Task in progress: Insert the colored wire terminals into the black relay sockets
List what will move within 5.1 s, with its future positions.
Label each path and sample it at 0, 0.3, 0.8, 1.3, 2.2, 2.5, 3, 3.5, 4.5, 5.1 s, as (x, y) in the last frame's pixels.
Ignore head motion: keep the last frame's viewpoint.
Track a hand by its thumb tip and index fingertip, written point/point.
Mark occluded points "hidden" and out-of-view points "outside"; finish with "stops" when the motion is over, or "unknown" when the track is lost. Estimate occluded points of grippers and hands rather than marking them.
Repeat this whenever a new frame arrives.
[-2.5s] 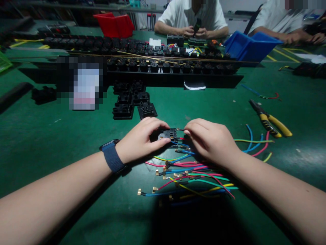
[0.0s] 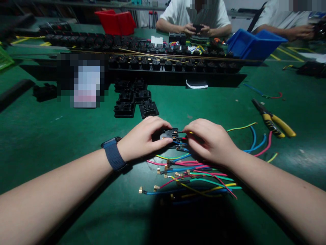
right hand: (189, 137)/(183, 135) (189, 138)/(183, 135) (188, 140)/(179, 135) (188, 140)/(178, 135) (188, 141)/(176, 135) (188, 141)/(175, 135) (187, 142)/(174, 135) (186, 144)/(173, 135) (186, 144)/(178, 140) (184, 143)/(179, 139)

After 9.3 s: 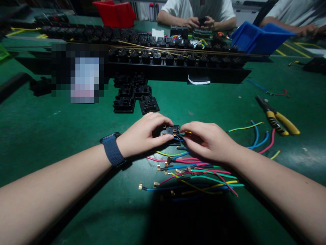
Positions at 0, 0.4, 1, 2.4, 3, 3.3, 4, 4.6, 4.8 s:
black relay socket with wires: (171, 133) (171, 132) (171, 133) (171, 132) (171, 133) (171, 132) (172, 132) (174, 127) (174, 127)
left hand: (175, 138)/(174, 127) (175, 139)/(174, 128) (174, 139)/(174, 127) (175, 139)/(174, 128) (175, 139)/(174, 128) (175, 139)/(174, 128) (174, 137)/(174, 127) (175, 149)/(180, 144) (174, 154)/(185, 151)
right hand: (186, 140)/(180, 135) (186, 140)/(180, 135) (186, 140)/(179, 135) (186, 140)/(179, 135) (186, 140)/(180, 135) (186, 140)/(179, 134) (187, 138)/(180, 133) (188, 132)/(183, 127) (188, 133)/(182, 127)

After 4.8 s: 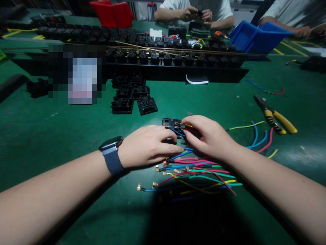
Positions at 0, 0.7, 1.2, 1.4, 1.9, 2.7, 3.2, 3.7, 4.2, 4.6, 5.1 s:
left hand: (172, 154)/(183, 150) (163, 127)/(167, 123) (167, 130)/(168, 123) (167, 130)/(168, 124) (167, 132)/(172, 126) (167, 133)/(176, 127) (166, 136)/(177, 131) (166, 132)/(172, 123) (168, 131)/(171, 122) (168, 132)/(172, 123) (166, 130)/(168, 122)
right hand: (187, 132)/(181, 127) (186, 133)/(180, 127) (186, 134)/(180, 130) (186, 134)/(180, 130) (185, 134)/(180, 131) (184, 134)/(179, 131) (184, 133)/(179, 131) (183, 133)/(178, 130) (185, 135)/(179, 130) (185, 145)/(186, 142) (182, 153)/(188, 150)

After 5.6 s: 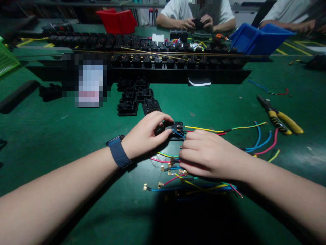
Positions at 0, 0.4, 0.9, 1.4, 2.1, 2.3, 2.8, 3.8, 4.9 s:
black relay socket with wires: (175, 131) (175, 131) (175, 131) (176, 134) (178, 137) stops
red wire with terminal: hidden (182, 147) (194, 123) (242, 137) (237, 135) stops
left hand: (171, 131)/(173, 123) (172, 132)/(173, 124) (172, 132)/(174, 123) (174, 137)/(176, 124) (176, 140)/(178, 126) stops
right hand: (182, 164)/(187, 160) (184, 150)/(183, 153) (199, 133)/(195, 128) (194, 131)/(186, 127) (191, 134)/(182, 129) (191, 134)/(182, 129) (190, 134)/(182, 131) stops

